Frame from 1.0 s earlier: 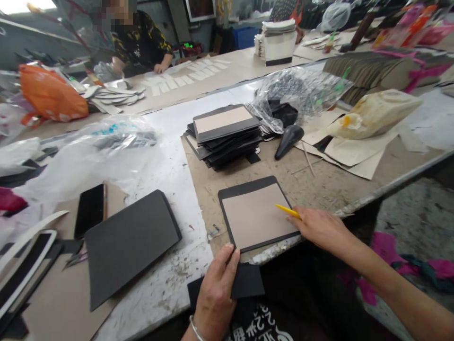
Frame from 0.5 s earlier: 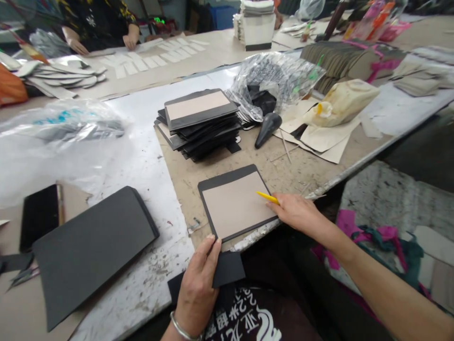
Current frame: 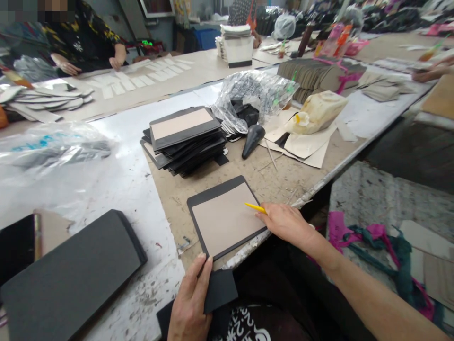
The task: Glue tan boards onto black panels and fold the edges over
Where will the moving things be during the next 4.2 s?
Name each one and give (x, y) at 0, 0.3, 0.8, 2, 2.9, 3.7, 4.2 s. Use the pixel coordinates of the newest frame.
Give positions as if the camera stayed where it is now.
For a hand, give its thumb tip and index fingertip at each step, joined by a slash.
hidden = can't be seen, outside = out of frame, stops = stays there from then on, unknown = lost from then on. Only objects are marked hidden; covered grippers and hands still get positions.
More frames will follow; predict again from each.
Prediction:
bunch of black fabric strips: (213, 294) (211, 292) (212, 294) (212, 288) (211, 293) (213, 292) (215, 277)
left hand: (196, 289)/(212, 261) (196, 289)/(212, 261) (201, 285)/(211, 260) (192, 293)/(212, 259) (189, 296)/(213, 259) (187, 299)/(213, 260) (193, 281)/(216, 250)

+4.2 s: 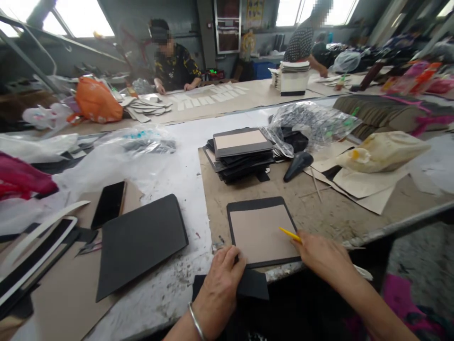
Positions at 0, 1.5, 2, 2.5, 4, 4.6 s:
yellow-handled glue brush: (294, 237) (304, 226) (252, 218) (298, 208) (315, 253) (315, 265)
bunch of black fabric strips: (245, 285) (237, 282) (240, 282) (242, 283) (228, 305) (230, 306)
right hand: (297, 239)/(299, 244) (300, 227)/(308, 232) (255, 215)/(257, 219) (301, 206)/(300, 207) (302, 244)/(304, 248) (303, 255)/(298, 255)

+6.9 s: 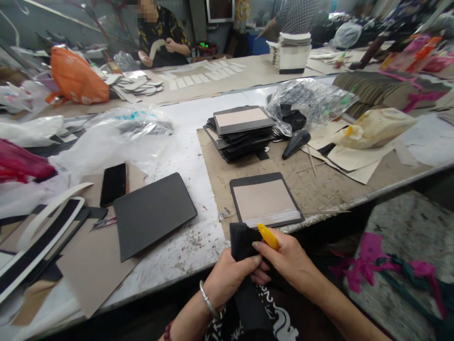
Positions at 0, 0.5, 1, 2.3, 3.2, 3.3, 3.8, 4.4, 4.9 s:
yellow-handled glue brush: (270, 239) (270, 235) (303, 216) (309, 210) stops
bunch of black fabric strips: (243, 250) (241, 241) (215, 220) (237, 205) (239, 207) stops
single black fabric strip: hidden hidden (255, 218) (268, 217) stops
left hand: (265, 257)/(266, 267) (261, 243)/(262, 249) (234, 226)/(228, 239) (246, 219)/(240, 222) stops
right hand: (256, 242)/(259, 250) (257, 235)/(259, 243) (281, 215)/(285, 219) (296, 212)/(301, 219) stops

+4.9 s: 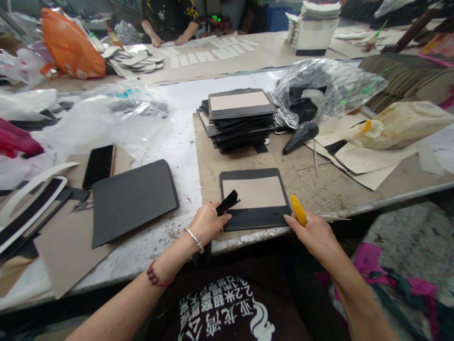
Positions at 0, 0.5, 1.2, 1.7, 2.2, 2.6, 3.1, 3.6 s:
yellow-handled glue brush: (299, 212) (300, 213) (299, 211) (300, 208) (276, 208) (296, 206) (299, 199) (305, 185)
black panel with tan board: (254, 197) (254, 197) (254, 197) (254, 197) (254, 197) (255, 199) (246, 189) (232, 174)
bunch of black fabric strips: (226, 205) (226, 204) (250, 251) (269, 250) (247, 253) (232, 255) (206, 228) (179, 201)
single black fabric strip: (257, 218) (257, 218) (256, 216) (256, 217) (254, 219) (259, 218) (251, 210) (237, 197)
left hand: (229, 217)/(225, 217) (229, 217)/(226, 216) (235, 240)/(255, 229) (258, 240)/(269, 229) (227, 244)/(249, 227) (214, 246)/(232, 230) unknown
right hand: (287, 215)/(292, 221) (287, 216)/(293, 222) (287, 216)/(293, 216) (291, 209)/(291, 214) (271, 208)/(274, 211) (288, 206)/(293, 213) unknown

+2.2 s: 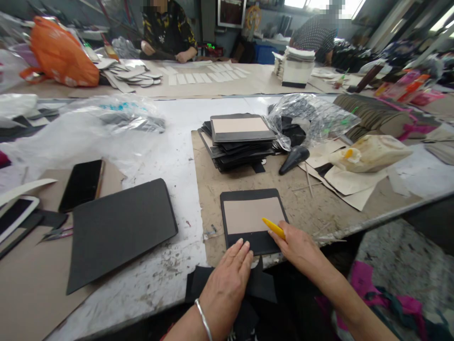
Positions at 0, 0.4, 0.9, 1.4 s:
yellow-handled glue brush: (277, 230) (296, 229) (303, 225) (315, 217)
black panel with tan board: (254, 220) (256, 221) (250, 213) (241, 201)
bunch of black fabric strips: (254, 285) (237, 289) (210, 260) (182, 229)
single black fabric strip: (257, 243) (260, 241) (255, 236) (247, 227)
left hand: (231, 275)/(253, 254) (217, 278)/(235, 258) unknown
right hand: (272, 231)/(274, 233) (289, 229)/(293, 235) unknown

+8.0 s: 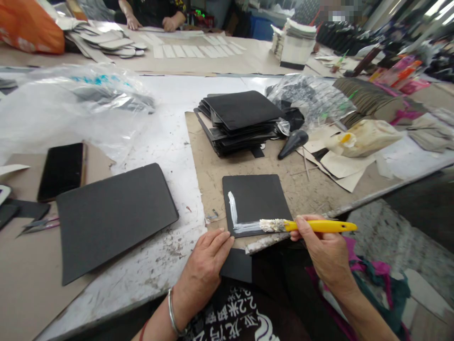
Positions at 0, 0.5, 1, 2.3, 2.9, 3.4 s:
yellow-handled glue brush: (309, 225) (340, 203) (320, 182) (349, 224) (334, 204) (324, 218)
left hand: (210, 258)/(236, 239) (208, 258)/(236, 240) (218, 253)/(235, 240) (211, 259)/(237, 241) stops
right hand: (297, 218)/(297, 221) (326, 195)/(324, 197) (312, 180)/(309, 183) (333, 217)/(329, 219) (324, 199)/(322, 203) (313, 209)/(312, 212)

